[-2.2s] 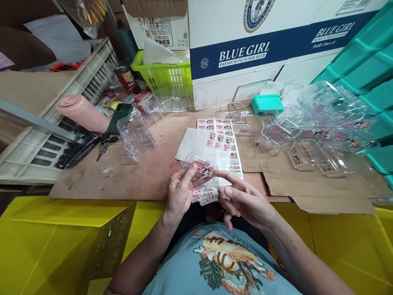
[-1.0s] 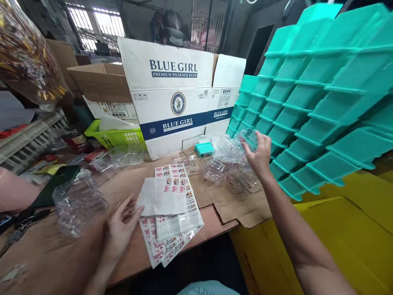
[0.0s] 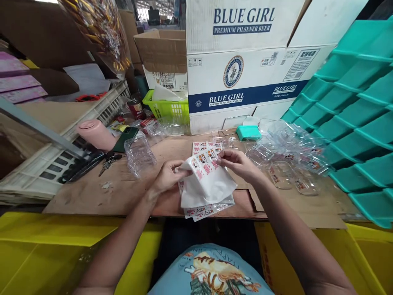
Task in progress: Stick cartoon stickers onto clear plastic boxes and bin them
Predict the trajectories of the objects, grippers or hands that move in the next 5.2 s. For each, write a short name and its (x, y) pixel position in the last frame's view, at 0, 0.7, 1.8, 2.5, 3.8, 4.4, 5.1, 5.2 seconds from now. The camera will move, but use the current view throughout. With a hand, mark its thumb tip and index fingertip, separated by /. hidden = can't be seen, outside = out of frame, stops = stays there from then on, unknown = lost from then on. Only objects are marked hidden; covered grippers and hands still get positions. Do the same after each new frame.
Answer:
white sticker backing sheet: (206, 180) (207, 189) (210, 194) (210, 197) (206, 183) (150, 137) stops
clear plastic box: hidden hidden hidden hidden hidden (137, 160) (141, 180) (143, 180)
cartoon sticker: hidden hidden (205, 167) (202, 170) (202, 163) (203, 150) (153, 139) (156, 137)
left hand: (193, 174)/(190, 164) (202, 172)/(200, 170) (204, 177)/(204, 172) (204, 176)/(204, 173) (197, 182)/(211, 170) (151, 169)/(150, 163) (139, 174)/(144, 176) (135, 173)/(139, 177)
right hand: (218, 162)/(220, 162) (209, 168)/(208, 168) (210, 165)/(210, 171) (206, 171)/(206, 174) (210, 171)/(203, 167) (200, 178)/(206, 150) (148, 179)/(154, 142) (148, 186)/(158, 142)

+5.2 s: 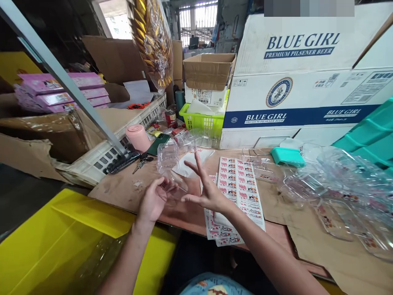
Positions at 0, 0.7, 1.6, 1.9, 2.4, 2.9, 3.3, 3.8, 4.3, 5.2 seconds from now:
white sticker backing sheet: (192, 162) (192, 162) (192, 162) (192, 162) (192, 162) (192, 162) (192, 162) (192, 162) (192, 162) (196, 153)
clear plastic box: (174, 187) (216, 196) (222, 196) (221, 196) (222, 195) (223, 193) (224, 191) (223, 195) (386, 175) hidden
cartoon sticker: (195, 148) (222, 198) (226, 197) (226, 197) (226, 195) (227, 196) (226, 192) (226, 195) hidden hidden
left hand: (168, 179)/(171, 183) (206, 184)/(214, 184) (211, 187)/(220, 184) (211, 187)/(218, 183) (212, 188)/(217, 186) (218, 190)/(220, 189) (222, 192)/(222, 190) (224, 191)/(223, 189) (225, 197)/(222, 187) (196, 172)/(194, 176)
right hand: (181, 195)/(196, 153) (257, 246)/(234, 203) (257, 231)/(238, 203) (255, 230)/(237, 203) (251, 228)/(235, 202) (242, 226)/(234, 201) (231, 226)/(237, 198) (235, 217)/(238, 194) (371, 181)/outside (246, 180)/(240, 173)

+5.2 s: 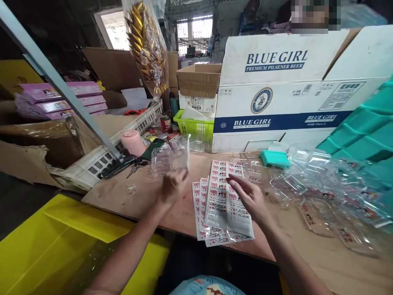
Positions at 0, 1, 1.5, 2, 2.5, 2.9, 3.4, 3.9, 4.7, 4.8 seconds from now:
white sticker backing sheet: (186, 156) (218, 205) (234, 266) (204, 272) (204, 288) (208, 225) (185, 193) stops
cartoon sticker: hidden hidden hidden hidden (224, 269) (267, 206) (225, 183) (234, 181) (231, 192) (225, 190)
left hand: (186, 173)/(185, 178) (225, 226)/(227, 206) (231, 236)/(229, 223) (229, 285)/(223, 259) (222, 283)/(221, 261) (206, 207)/(205, 203) (215, 173)/(233, 186) (229, 200)/(239, 181) (221, 190)/(220, 189) (221, 190)/(220, 190)
right hand: (231, 179)/(227, 174) (236, 193)/(229, 196) (260, 248)/(249, 237) (232, 278)/(225, 261) (225, 291)/(215, 277) (278, 206)/(266, 207) (229, 191)/(223, 185) (239, 193)/(232, 192) (244, 193)/(246, 181) (239, 194)/(240, 182)

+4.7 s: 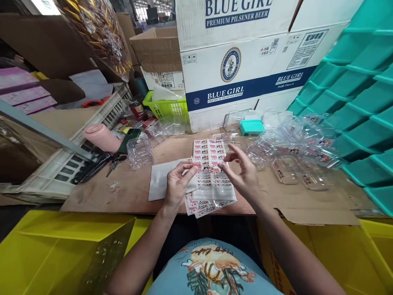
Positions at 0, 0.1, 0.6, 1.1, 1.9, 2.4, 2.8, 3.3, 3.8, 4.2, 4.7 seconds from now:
clear plastic box: hidden hidden (135, 149) (136, 154) (142, 176) (189, 175) (198, 176) stops
cartoon sticker: (207, 167) (202, 166) (196, 145) (183, 158) (158, 141) (198, 170) (203, 178) stops
left hand: (198, 167)/(197, 167) (197, 168)/(197, 168) (148, 155)/(145, 154) (146, 163)/(150, 166) (135, 168)/(144, 169) (189, 176)/(190, 167) (200, 179)/(200, 171) (200, 180)/(201, 171) (198, 179)/(201, 170) (195, 176)/(199, 168) (195, 177)/(200, 169)
right hand: (219, 165)/(221, 154) (215, 167)/(216, 156) (201, 167)/(200, 151) (187, 176)/(185, 156) (151, 182)/(159, 143) (223, 194)/(207, 174) (225, 196)/(210, 184) (222, 193)/(210, 183) (219, 191)/(209, 183) stops

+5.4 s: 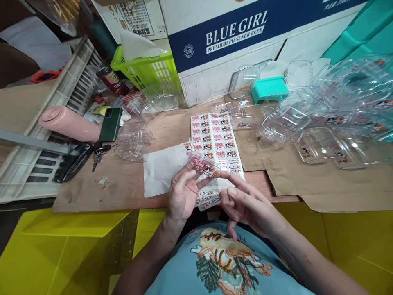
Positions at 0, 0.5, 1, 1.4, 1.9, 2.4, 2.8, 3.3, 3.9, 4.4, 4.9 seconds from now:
white sticker backing sheet: (165, 170) (165, 170) (165, 170) (165, 170) (165, 170) (165, 170) (165, 170) (165, 170) (165, 170) (169, 176) (178, 169)
clear plastic box: (201, 167) (202, 170) (208, 170) (207, 171) (208, 172) (209, 171) (208, 172) (209, 172) (230, 177) outside hidden
cartoon sticker: (204, 168) (203, 168) (208, 174) (213, 175) (213, 172) (213, 171) (211, 170) (211, 172) (228, 178) hidden hidden
cartoon sticker: (188, 148) (188, 148) (188, 148) (188, 148) (188, 148) (188, 148) (188, 148) (188, 148) (188, 148) (189, 156) (185, 136)
left hand: (197, 171)/(199, 158) (191, 164)/(200, 158) (195, 162)/(203, 159) (193, 161)/(205, 160) (197, 165)/(207, 163) (196, 165)/(205, 162) (196, 165)/(206, 162) (198, 166)/(207, 163) (208, 167)/(217, 162) (175, 159)/(167, 142) (180, 154)/(178, 149)
right hand: (227, 189)/(215, 175) (225, 186)/(213, 172) (217, 200)/(206, 194) (229, 175)/(227, 177) (228, 176)/(228, 177) (225, 175)/(227, 177) (224, 174)/(225, 177) (220, 172)/(224, 179) (241, 184)/(249, 148) outside (279, 145)/(286, 121)

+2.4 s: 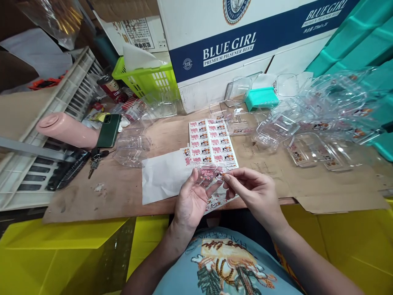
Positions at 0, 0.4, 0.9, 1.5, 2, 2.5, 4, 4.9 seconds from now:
white sticker backing sheet: (166, 175) (166, 175) (166, 175) (166, 175) (169, 181) (178, 175) (213, 187) (135, 199)
clear plastic box: (208, 175) (208, 176) (208, 176) (229, 180) (380, 124) hidden hidden hidden
cartoon sticker: (212, 175) (211, 174) (210, 176) (227, 181) hidden hidden hidden hidden
cartoon sticker: (187, 156) (187, 156) (187, 156) (187, 156) (188, 161) (185, 141) (259, 125) (217, 163)
left hand: (195, 169)/(205, 167) (196, 169)/(205, 167) (197, 171)/(206, 167) (208, 171)/(217, 166) (174, 163)/(166, 147) (180, 159)/(178, 154) (209, 153)/(205, 145) (204, 161)/(208, 153)
right hand: (224, 178)/(226, 180) (223, 177)/(224, 180) (219, 176)/(223, 182) (239, 186)/(246, 152) (377, 123)/outside (273, 149)/(278, 127) (274, 121)/(263, 128) (237, 161)/(230, 158)

